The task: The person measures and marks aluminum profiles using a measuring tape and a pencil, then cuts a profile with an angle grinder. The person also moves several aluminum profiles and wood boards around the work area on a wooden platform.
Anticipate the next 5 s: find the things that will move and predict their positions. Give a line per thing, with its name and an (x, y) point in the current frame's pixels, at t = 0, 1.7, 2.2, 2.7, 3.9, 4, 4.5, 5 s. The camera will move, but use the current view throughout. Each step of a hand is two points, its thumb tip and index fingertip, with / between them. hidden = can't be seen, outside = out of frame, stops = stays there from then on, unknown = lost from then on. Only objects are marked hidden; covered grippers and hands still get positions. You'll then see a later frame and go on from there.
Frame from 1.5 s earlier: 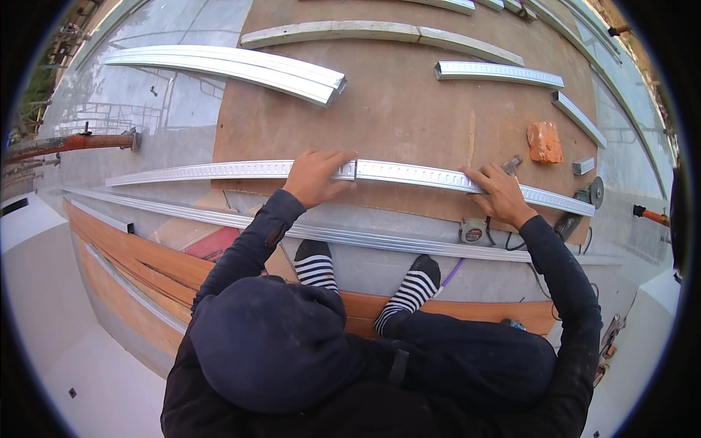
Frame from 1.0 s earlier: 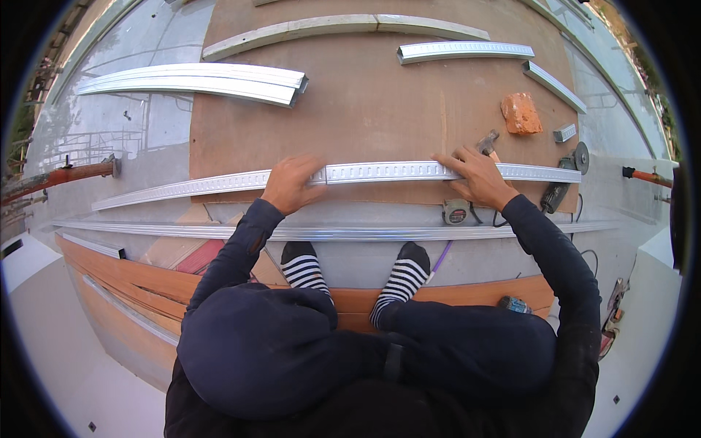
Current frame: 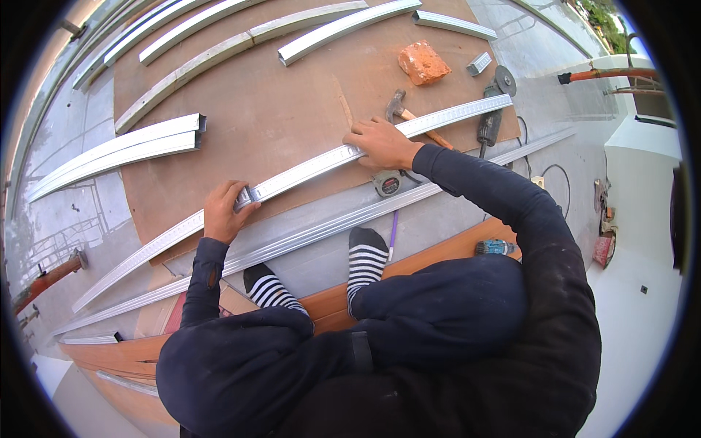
long embossed aluminum profile: (372, 145) (282, 173) stops
tape measure with green blade: (388, 183) (318, 176) (302, 179) (359, 128) (312, 158) stops
left hand: (257, 205)/(246, 187) (292, 182)/(291, 176) (304, 193)/(288, 196) (86, 278)/(85, 279) (104, 265)/(106, 264) (102, 264)/(104, 264) (105, 275)/(111, 275) (112, 280)/(114, 278)
right hand: (364, 158)/(350, 143) (316, 213)/(298, 167) (316, 192)/(286, 170) (387, 131)/(358, 125) (322, 172)/(290, 172) (331, 172)/(300, 170) (321, 174)/(288, 176) (310, 178)/(284, 178)

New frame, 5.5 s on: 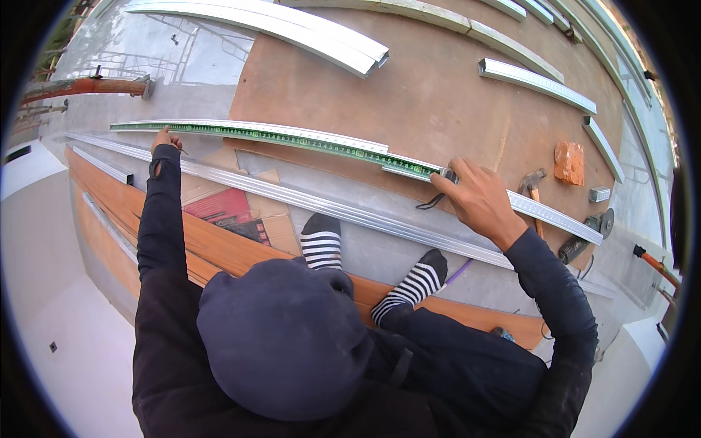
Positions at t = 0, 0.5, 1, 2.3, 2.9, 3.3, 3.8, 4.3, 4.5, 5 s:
tape measure with green blade: (449, 176) (452, 175) (451, 175) (396, 163) (398, 160) (394, 161) (396, 162) (412, 163) (421, 167) (393, 158)
left hand: (167, 127)/(171, 132) (356, 118)/(357, 99) (383, 159)/(381, 143) (377, 154)/(381, 149) (334, 114)/(326, 103) (238, 126)/(229, 134) (241, 127)/(242, 131) (245, 127)/(243, 131) (245, 128)/(243, 132) (227, 126)/(229, 132)
right hand: (454, 193)/(441, 179) (457, 192)/(445, 178) (454, 192)/(444, 178) (399, 175)/(393, 155) (401, 170)/(395, 155) (400, 173)/(394, 155) (398, 170)/(396, 153) (413, 171)/(409, 155) (425, 178)/(413, 162) (411, 179)/(402, 168)

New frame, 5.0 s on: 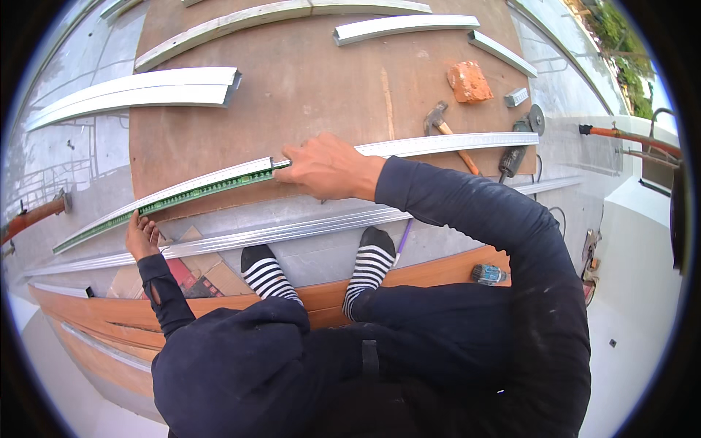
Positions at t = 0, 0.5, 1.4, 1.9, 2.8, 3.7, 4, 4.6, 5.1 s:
tape measure with green blade: (285, 166) (229, 188) (317, 173) (288, 180) (303, 235) (248, 233) (250, 231) (258, 235) (259, 228)
left hand: (134, 210)/(139, 214) (94, 238)/(99, 236) (141, 194)/(148, 194) (279, 142)/(293, 147) (328, 208)/(330, 220) (260, 224)/(276, 210) (264, 225)/(277, 204) (273, 216)/(278, 188) (273, 207)/(279, 203)
right hand: (302, 180)/(289, 174) (270, 188)/(267, 183) (329, 185)/(290, 161) (274, 205)/(266, 127) (386, 154)/(380, 169) (510, 141)/(504, 142) (512, 140)/(507, 142) (511, 144)/(506, 149) (387, 169)/(389, 129)

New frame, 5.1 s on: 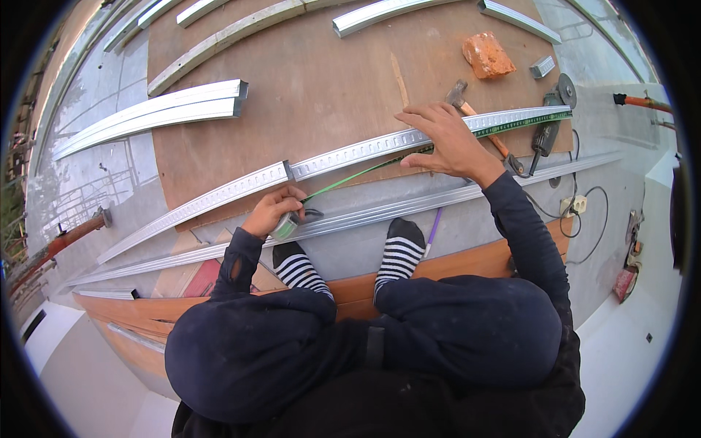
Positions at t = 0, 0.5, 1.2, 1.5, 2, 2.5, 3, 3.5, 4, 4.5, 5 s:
long embossed aluminum profile: (416, 138) (439, 135) (437, 148) (435, 148) (445, 143) stops
purple marker with white cap: (434, 231) (434, 231) (434, 231) (434, 231) (434, 231) (434, 231) (434, 231) (432, 230) (431, 230) (435, 232) (438, 247)
right hand: (405, 158)/(403, 117) (385, 152)/(378, 141) (390, 164)/(382, 158) (390, 163)/(382, 158) (382, 186)/(377, 175) (366, 215)/(362, 207) (368, 221)/(365, 213) (403, 244)/(413, 242) (426, 245)/(434, 249) (433, 242)/(442, 242) (441, 264)/(443, 259)

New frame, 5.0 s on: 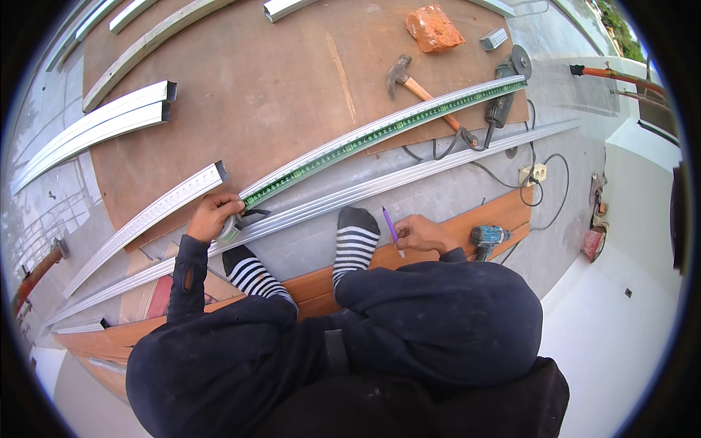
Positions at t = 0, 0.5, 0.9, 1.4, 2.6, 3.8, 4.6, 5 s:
purple marker with white cap: (392, 230) (418, 150) (454, 133) (462, 135) (409, 102) (404, 98) stops
right hand: (398, 247)/(400, 242) (409, 167)/(418, 134) (465, 144)/(451, 114) (476, 126)/(463, 124) (390, 112)/(389, 117) stops

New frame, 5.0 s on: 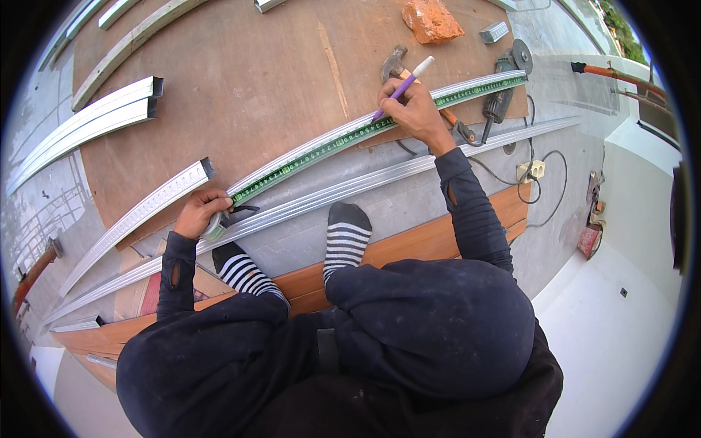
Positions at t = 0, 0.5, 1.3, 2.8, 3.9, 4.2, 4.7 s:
purple marker with white cap: (403, 88) (402, 88) (408, 87) (415, 84) (409, 83) (409, 85) (542, 95)
left hand: (227, 201)/(231, 205) (227, 202)/(231, 205) (227, 202)/(231, 205) (227, 202)/(231, 206) (224, 202)/(226, 209) (227, 203)/(229, 206) (223, 211)/(219, 216)
right hand: (383, 100)/(383, 105) (383, 99)/(382, 104) (387, 98)/(387, 101) (395, 95)/(394, 98) (389, 95)/(391, 99) (390, 98)/(393, 103) (533, 69)/(530, 59)

